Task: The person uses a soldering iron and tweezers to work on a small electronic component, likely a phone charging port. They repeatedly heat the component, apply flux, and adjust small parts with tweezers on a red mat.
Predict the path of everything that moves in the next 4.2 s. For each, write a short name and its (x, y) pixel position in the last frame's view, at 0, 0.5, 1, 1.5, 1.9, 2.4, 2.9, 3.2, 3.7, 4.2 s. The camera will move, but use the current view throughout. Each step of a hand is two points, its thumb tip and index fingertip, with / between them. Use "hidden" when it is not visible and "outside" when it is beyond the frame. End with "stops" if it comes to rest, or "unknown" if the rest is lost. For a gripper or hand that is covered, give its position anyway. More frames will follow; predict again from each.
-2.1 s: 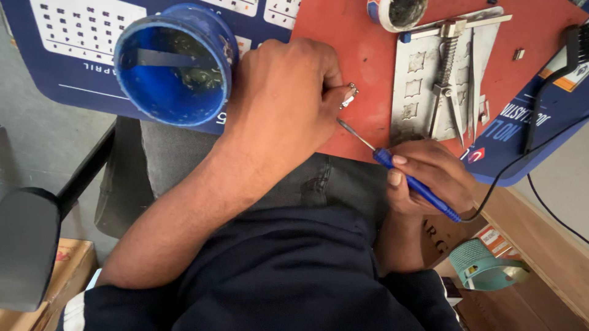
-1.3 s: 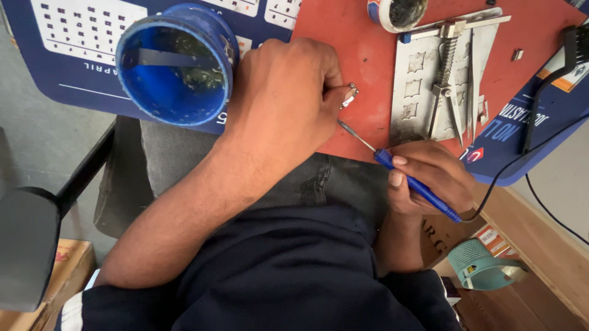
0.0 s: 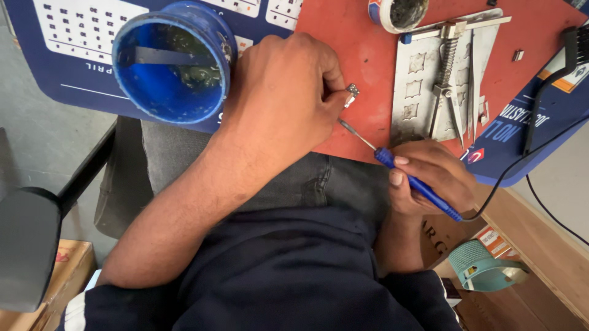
blue soldering iron: (399, 169) (398, 169) (398, 167) (399, 166) (398, 167) (431, 168) (485, 142) (471, 142) (582, 204) (571, 259)
small circuit board with white label: (350, 97) (349, 98) (349, 98) (349, 99) (349, 99) (345, 102) (340, 108) (384, 162) (425, 193) (426, 257)
left hand: (338, 91)/(333, 93) (341, 90)/(333, 89) (342, 94)/(332, 93) (342, 93)/(334, 95) (342, 92)/(334, 91) (340, 91)/(334, 89) (332, 103)/(332, 106) (377, 169)/(372, 159) (409, 223)/(415, 188) (403, 268)/(407, 273)
right hand: (393, 166)/(403, 158) (392, 166)/(402, 158) (397, 160)/(405, 154) (396, 161)/(405, 153) (394, 161)/(403, 155) (437, 186)/(446, 166) (479, 183)/(497, 151) (390, 162)/(439, 165) (456, 212)/(446, 186) (429, 260)/(506, 284)

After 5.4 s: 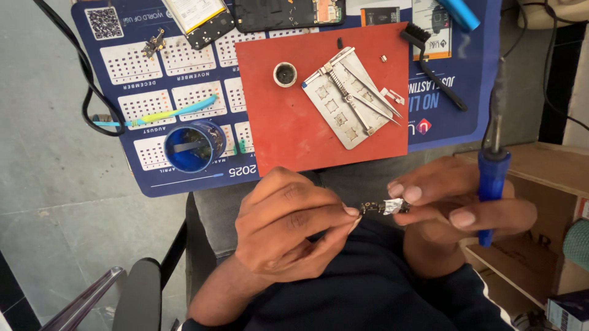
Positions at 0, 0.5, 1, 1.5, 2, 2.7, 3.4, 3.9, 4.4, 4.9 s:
blue soldering iron: (493, 161) (495, 162) (487, 158) (472, 149) (468, 150) (476, 153) (469, 162) stops
small circuit board with white label: (385, 207) (385, 208) (383, 208) (379, 206) (379, 207) (380, 207) (371, 202) stops
left hand: (360, 210)/(350, 210) (360, 212)/(352, 214) (360, 214)/(350, 214) (361, 215)/(348, 215) (359, 215)/(349, 214) (360, 214)/(348, 214) (357, 201)/(337, 197) stops
right hand: (423, 224)/(450, 205) (415, 223)/(451, 203) (410, 218)/(453, 198) (407, 221)/(441, 198) (408, 217)/(443, 193) (407, 222)/(444, 201) (390, 214)/(431, 200) (394, 213)/(442, 197) (390, 218)/(432, 202) (394, 217)/(435, 203)

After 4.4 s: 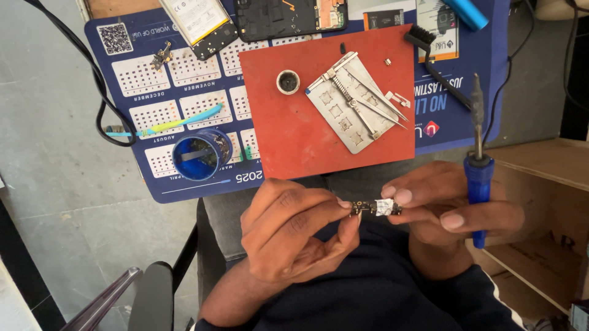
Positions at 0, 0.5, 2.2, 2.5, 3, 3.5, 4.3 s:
blue soldering iron: (479, 165) (480, 166) hidden hidden outside hidden hidden
small circuit board with white label: (376, 208) (377, 208) (306, 141) (308, 141) (279, 154) (157, 135) (108, 73)
clear spray bottle: hidden hidden outside outside hidden hidden (181, 111)
left hand: (355, 205)/(341, 204) (358, 205)/(343, 205) (310, 143)/(304, 138) (311, 142)/(312, 133) (280, 157)/(276, 151) (142, 134)/(131, 130) (78, 72)/(74, 84)

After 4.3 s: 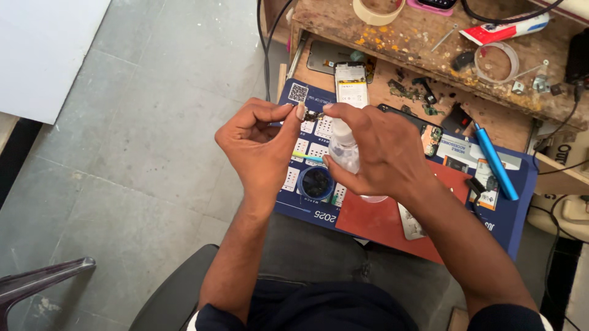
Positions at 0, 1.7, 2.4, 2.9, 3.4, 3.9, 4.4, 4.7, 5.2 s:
small circuit board with white label: (312, 116) (361, 220) (354, 220) stops
black cleaning brush: (475, 199) (475, 199) (435, 264) (365, 265) (392, 234) (398, 223) (400, 213) (400, 214) (397, 221)
left hand: (297, 107)/(291, 111) (360, 218)/(363, 215) (352, 214)/(350, 208) (353, 214)/(353, 212) stops
right hand: (326, 157)/(331, 108) (479, 104)/(493, 76) (432, 272)/(424, 259) (372, 290)/(360, 245) (400, 251)/(376, 230) (371, 232)/(368, 230) (374, 225)/(369, 224) (374, 231)/(367, 228) (372, 230)/(367, 229)

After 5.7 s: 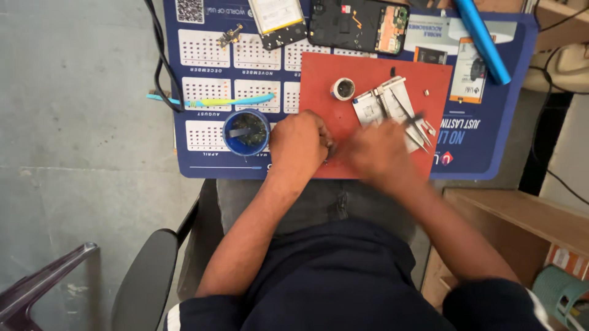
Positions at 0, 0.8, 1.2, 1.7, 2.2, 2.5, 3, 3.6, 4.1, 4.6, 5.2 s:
black cleaning brush: (375, 138) (372, 164) (373, 139) (372, 132) (365, 147) (369, 138) (359, 148) (354, 149) (370, 129) (350, 143) (353, 143)
left hand: (322, 141)/(326, 140) (325, 139)/(322, 140) (323, 138)/(323, 139) (323, 139)/(324, 140) (324, 140)/(322, 140) (326, 141)/(323, 141) (320, 138)/(320, 138) (316, 138)/(318, 138) (311, 134)/(314, 134) (312, 140)/(311, 140) (313, 138)/(317, 139)
right hand: (351, 164)/(350, 165) (351, 165)/(345, 164) (346, 153)/(341, 153) (341, 152)/(337, 151) (336, 164)/(330, 163) (339, 159)/(334, 156) (339, 160)/(334, 162) (339, 171)/(328, 161) (345, 161)/(338, 149) (335, 162)/(338, 163) (342, 161)/(342, 160)

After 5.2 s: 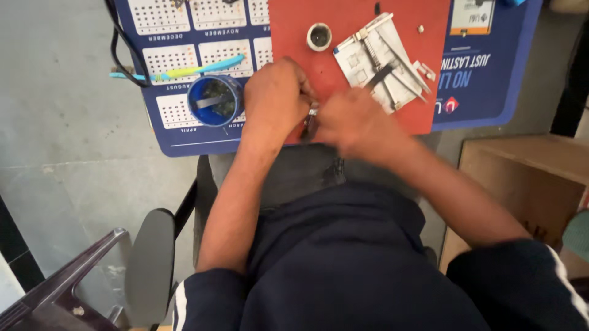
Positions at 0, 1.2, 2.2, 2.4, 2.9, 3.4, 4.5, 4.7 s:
small circuit board with white label: (312, 112) (316, 112) (390, 150) (388, 152) (389, 161) (387, 166) (382, 152) (384, 151)
black cleaning brush: (350, 99) (423, 93) (491, 191) (487, 192) (494, 201) (482, 213) (472, 204) (476, 200)
left hand: (305, 99)/(308, 99) (317, 110)/(314, 103) (377, 158)/(369, 143) (374, 161)/(364, 144) (375, 167)/(369, 145) (373, 162)/(368, 150) (368, 158)/(373, 131) (362, 159)/(372, 129)
right hand: (340, 120)/(340, 120) (376, 101)/(389, 76) (406, 154)/(417, 141) (404, 160)/(415, 140) (402, 171)/(414, 154) (398, 175)/(410, 158) (391, 167)/(417, 153) (398, 168)/(418, 155)

